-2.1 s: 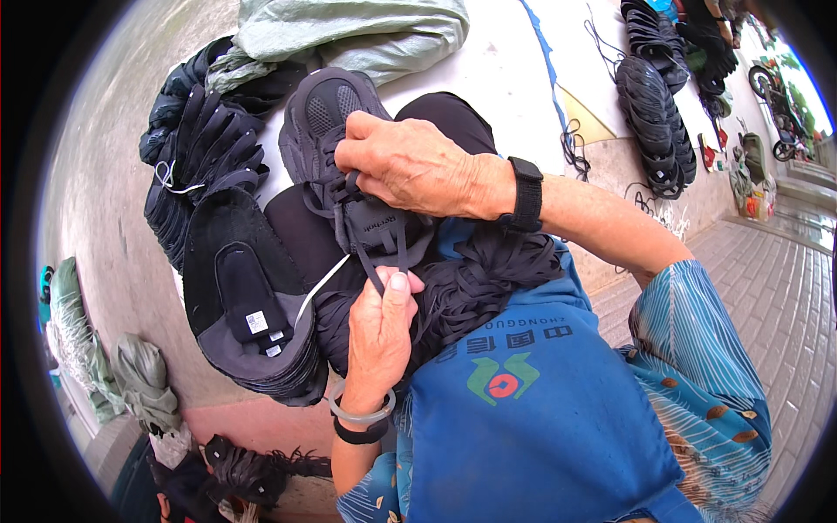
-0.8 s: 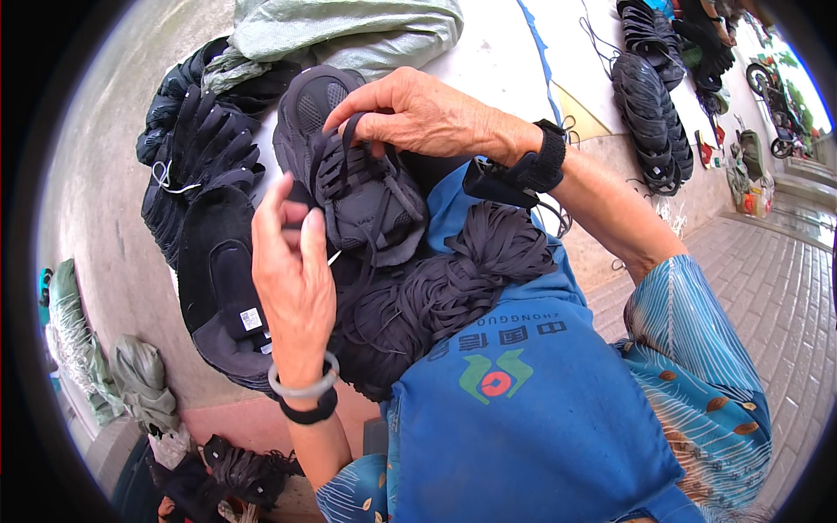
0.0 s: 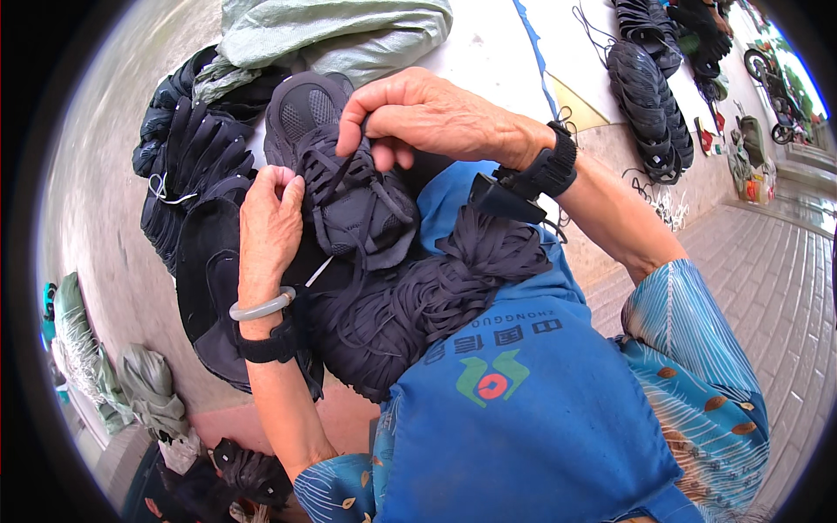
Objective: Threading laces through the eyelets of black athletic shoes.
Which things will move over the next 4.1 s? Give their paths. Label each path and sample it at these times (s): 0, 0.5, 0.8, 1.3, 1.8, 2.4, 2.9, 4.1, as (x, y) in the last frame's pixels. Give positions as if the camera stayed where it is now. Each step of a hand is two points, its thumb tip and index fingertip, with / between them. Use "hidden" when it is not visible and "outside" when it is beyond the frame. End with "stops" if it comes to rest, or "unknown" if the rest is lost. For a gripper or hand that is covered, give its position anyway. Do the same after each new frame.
left hand: (298, 176)/(288, 175) (290, 215)/(286, 222) (287, 207)/(285, 218) (284, 215)/(283, 214) (307, 205)/(302, 198) (301, 215)/(297, 216) (323, 251)/(312, 251) (397, 293)/(406, 300)
right hand: (375, 129)/(355, 155) (415, 125)/(403, 144) (435, 142)/(425, 148) (441, 131)/(421, 129) (388, 178)/(382, 165) (409, 160)/(412, 156) (412, 152)/(411, 145) (378, 257)/(380, 281)

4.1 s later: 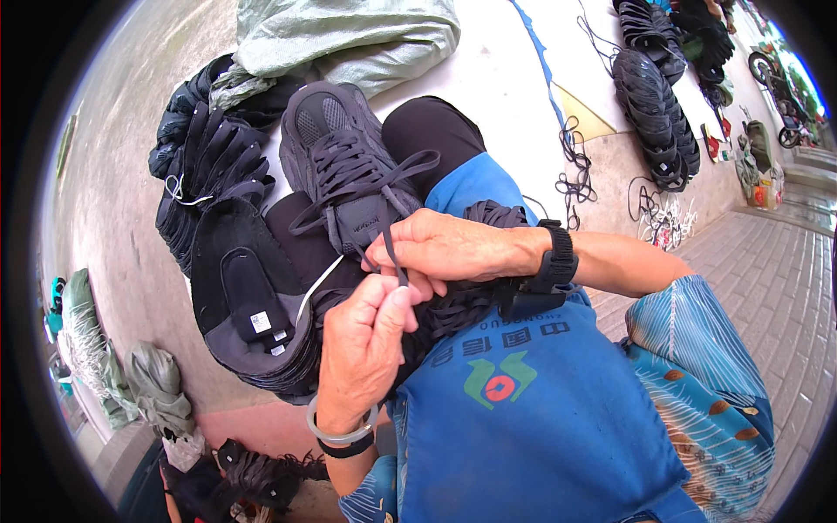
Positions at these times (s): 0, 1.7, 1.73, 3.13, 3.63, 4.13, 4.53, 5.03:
black shoelace: (358, 186) (366, 194) (368, 197) (350, 184) (355, 183) (329, 184) (347, 180) (348, 173)
left hand: (403, 288)/(411, 297) (268, 256)/(293, 277) (273, 252)/(298, 272) (387, 211)/(380, 201) (345, 224)/(342, 225) (293, 225)/(302, 235) (344, 242)/(330, 237) (346, 233)/(334, 216)
right hand: (386, 257)/(387, 280) (475, 206)/(466, 203) (473, 216)/(467, 216) (413, 206)/(412, 196) (426, 201)/(427, 187) (384, 208)/(356, 187) (398, 215)/(390, 203) (385, 186)/(386, 181)

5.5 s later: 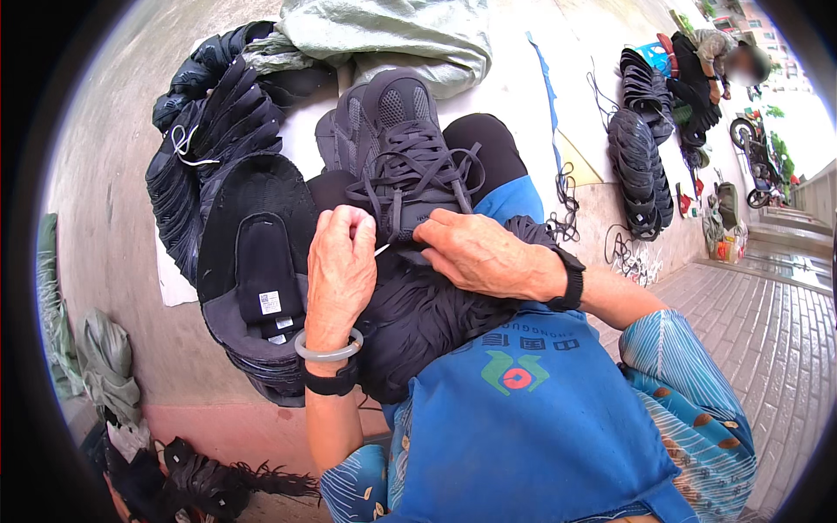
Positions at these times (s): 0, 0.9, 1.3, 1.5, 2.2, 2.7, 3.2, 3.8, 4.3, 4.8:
black athletic shoe upper: (412, 160) (411, 157) (411, 155) (412, 157) (414, 158) (410, 157) (408, 154) (413, 154) (406, 160) (398, 141)
black shoelace: (412, 173) (411, 168) (411, 167) (408, 166) (410, 171) (407, 167) (407, 164) (412, 163) (408, 164) (378, 184)
left hand: (372, 217)/(366, 220) (373, 215)/(370, 214) (335, 190)/(332, 188) (350, 201)/(352, 202) (360, 209)/(355, 207) (370, 203)/(356, 205) (378, 208)/(368, 206) (384, 224)/(376, 198) (351, 192)/(341, 179) (355, 209)/(347, 183)
right hand: (431, 257)/(428, 240) (412, 228)/(407, 217) (410, 223)/(408, 210) (414, 217)/(413, 203) (413, 226)/(414, 218) (411, 227)/(411, 217) (408, 226)/(411, 212) (402, 220)/(406, 208) (449, 206)/(456, 195) (563, 177)/(571, 119)

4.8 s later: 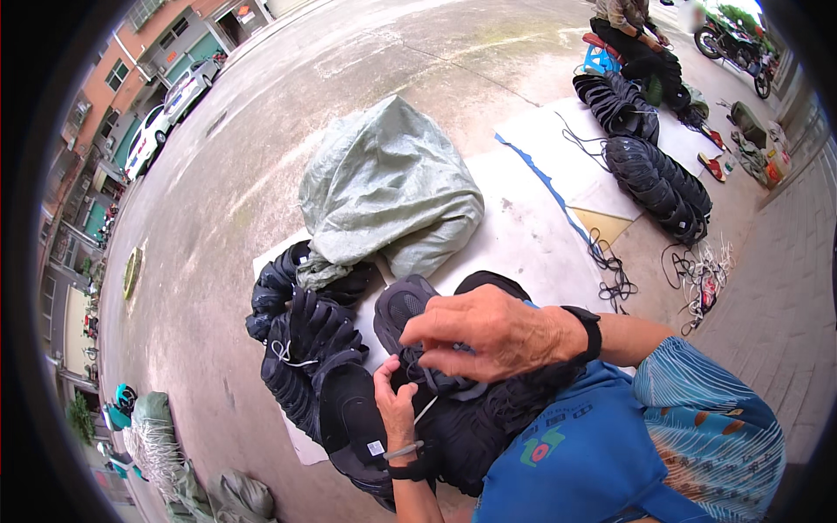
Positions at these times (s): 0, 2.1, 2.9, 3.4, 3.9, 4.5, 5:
black athletic shoe upper: (418, 327) (412, 356) (418, 332) (431, 339) (411, 327) (416, 357) (425, 352)
left hand: (409, 381)/(399, 366) (420, 364)/(404, 360) (464, 324)/(450, 318) (458, 316)/(443, 310) (463, 306)/(448, 299) (414, 377)/(394, 366) (414, 379)/(398, 374)
right hand: (433, 366)/(416, 343) (669, 196)/(566, 125) unknown

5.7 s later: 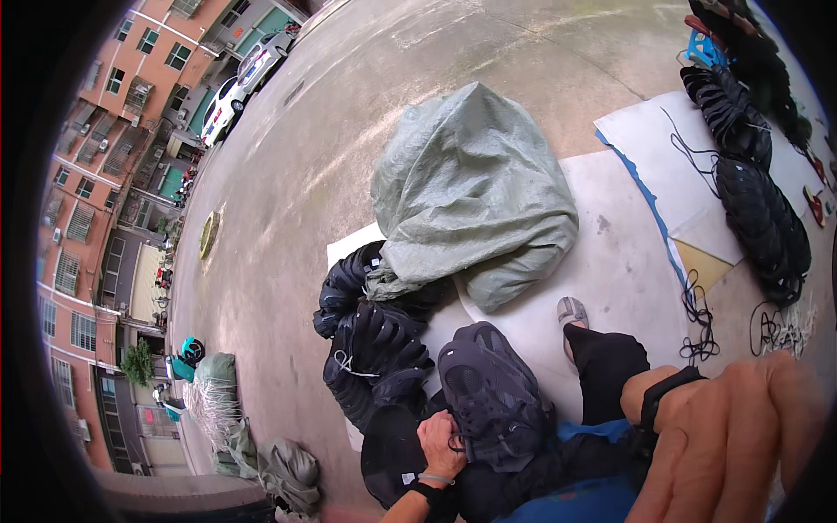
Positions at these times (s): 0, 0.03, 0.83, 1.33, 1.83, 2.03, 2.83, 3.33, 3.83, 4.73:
black athletic shoe upper: (490, 405) (489, 405) (482, 401) (486, 403) (484, 401) (482, 400) (488, 460) (476, 374) (486, 402) (483, 407)
left hand: (456, 432)/(452, 429) (457, 432)/(453, 428) (452, 428)/(447, 425) (452, 430)/(451, 425) (469, 427)/(453, 422) (469, 423)/(451, 417) (454, 432)/(446, 416) (463, 422)/(455, 405) (471, 429)/(453, 413) (453, 429)/(448, 425)
right hand: outside outside (672, 429)/outside (785, 342)/(751, 463) (771, 451)/outside (735, 482)/outside (521, 180)/(341, 257) (716, 377)/(573, 467) (523, 449)/(443, 486) (467, 466)/(441, 463)

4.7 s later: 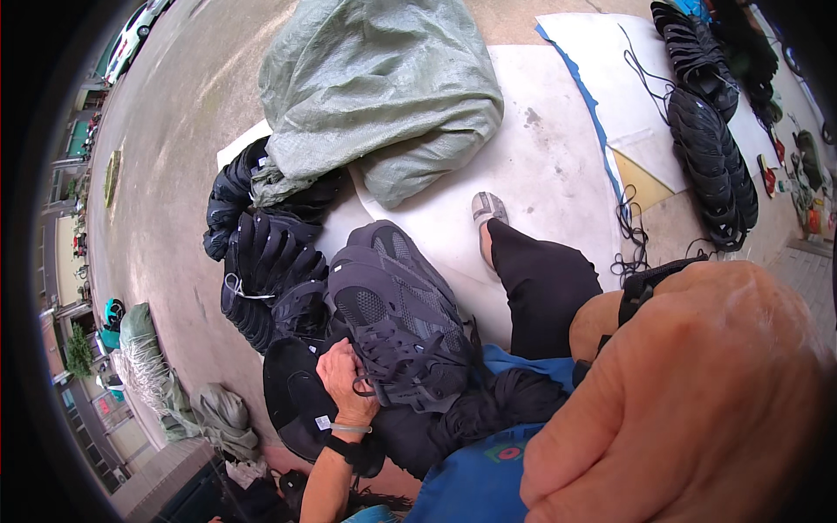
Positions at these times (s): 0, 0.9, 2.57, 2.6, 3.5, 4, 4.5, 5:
black athletic shoe upper: (395, 333) (397, 335) (399, 369) stops
black shoelace: (392, 350) (394, 351) (399, 385) (397, 384) (399, 379) (403, 381) (404, 375) (397, 381)
left hand: (363, 364)/(356, 360) (360, 367)/(356, 364) (453, 430)/(443, 414) (455, 429)/(445, 413) (451, 444)/(443, 429) (362, 366)/(363, 364) (366, 354)/(367, 352) (439, 441)/(434, 425)
right hand: outside (444, 464)/(362, 371) (418, 372)/(403, 344) (419, 372)/(404, 344) (409, 361)/(403, 333) (404, 362)/(399, 335) stops

